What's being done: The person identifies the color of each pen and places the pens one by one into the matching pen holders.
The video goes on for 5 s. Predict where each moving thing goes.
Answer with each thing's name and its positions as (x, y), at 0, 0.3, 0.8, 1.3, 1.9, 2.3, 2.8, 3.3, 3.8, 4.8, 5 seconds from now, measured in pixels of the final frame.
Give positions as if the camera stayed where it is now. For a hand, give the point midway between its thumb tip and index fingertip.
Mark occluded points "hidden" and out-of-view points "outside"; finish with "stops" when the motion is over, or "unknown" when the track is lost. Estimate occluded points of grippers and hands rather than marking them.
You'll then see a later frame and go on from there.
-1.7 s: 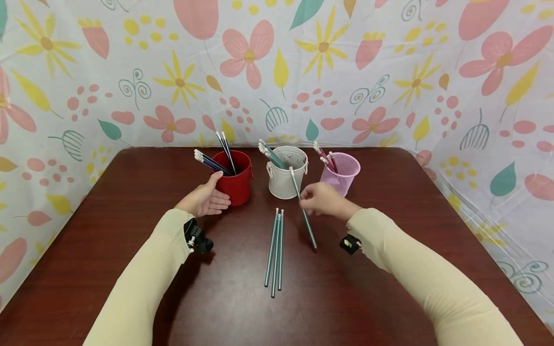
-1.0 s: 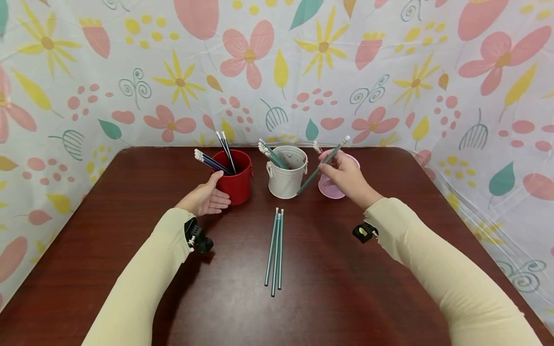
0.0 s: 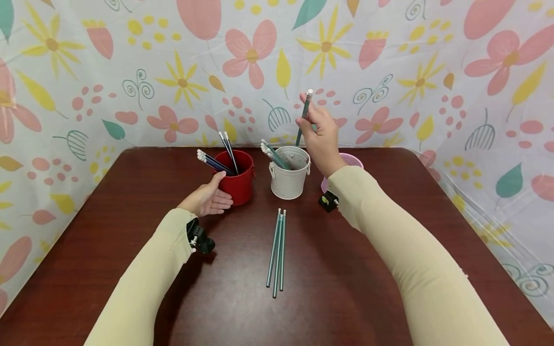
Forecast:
teal pencil with white tip: (303, 119) (293, 136) (283, 157) hidden hidden hidden hidden hidden hidden hidden hidden
teal pencil with white tip: (283, 249) (283, 249) (283, 249) (283, 249) (283, 249) (283, 249) (283, 249) (284, 249) (289, 250) (323, 230) (330, 226)
right hand: (307, 109) (295, 124) (289, 156) (290, 162) (293, 167) (295, 165) (297, 206) (300, 245) (301, 244) (326, 224) (330, 214)

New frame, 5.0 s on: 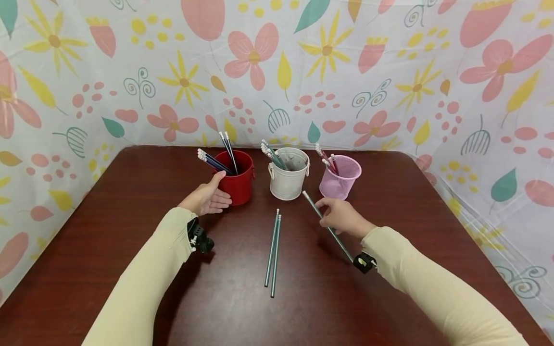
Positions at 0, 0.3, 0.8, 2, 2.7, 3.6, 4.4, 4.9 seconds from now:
teal pencil with white tip: (328, 227) (328, 214) (336, 189) (316, 140) (292, 141) (285, 160) hidden hidden
right hand: (328, 215) (334, 201) (348, 181) (327, 136) (300, 138) (293, 160) (297, 161) (284, 188)

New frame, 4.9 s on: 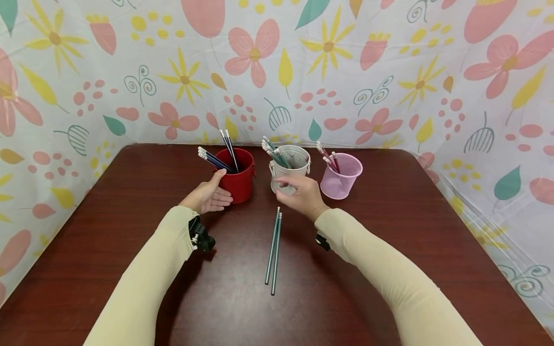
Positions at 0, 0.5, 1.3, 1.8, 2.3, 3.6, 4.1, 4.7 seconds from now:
teal pencil with white tip: (277, 253) (277, 253) (278, 253) (284, 254) (292, 249) (319, 171) (322, 125) (294, 127)
right hand: (285, 186) (280, 214) (294, 237) (296, 243) (301, 240) (326, 159) (329, 113) (302, 118)

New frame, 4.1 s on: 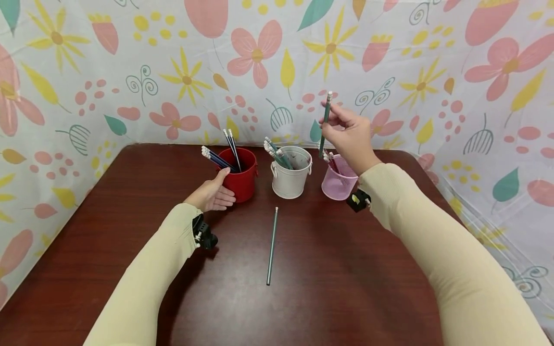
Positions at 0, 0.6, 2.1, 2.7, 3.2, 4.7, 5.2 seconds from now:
teal pencil with white tip: (325, 126) (296, 128) (282, 158) hidden hidden hidden hidden
teal pencil with white tip: (273, 245) (273, 245) (273, 245) (272, 245) (282, 246) (346, 166) (336, 101)
right hand: (332, 115) (304, 119) (297, 160) (284, 228) (288, 234) (347, 152) (340, 93)

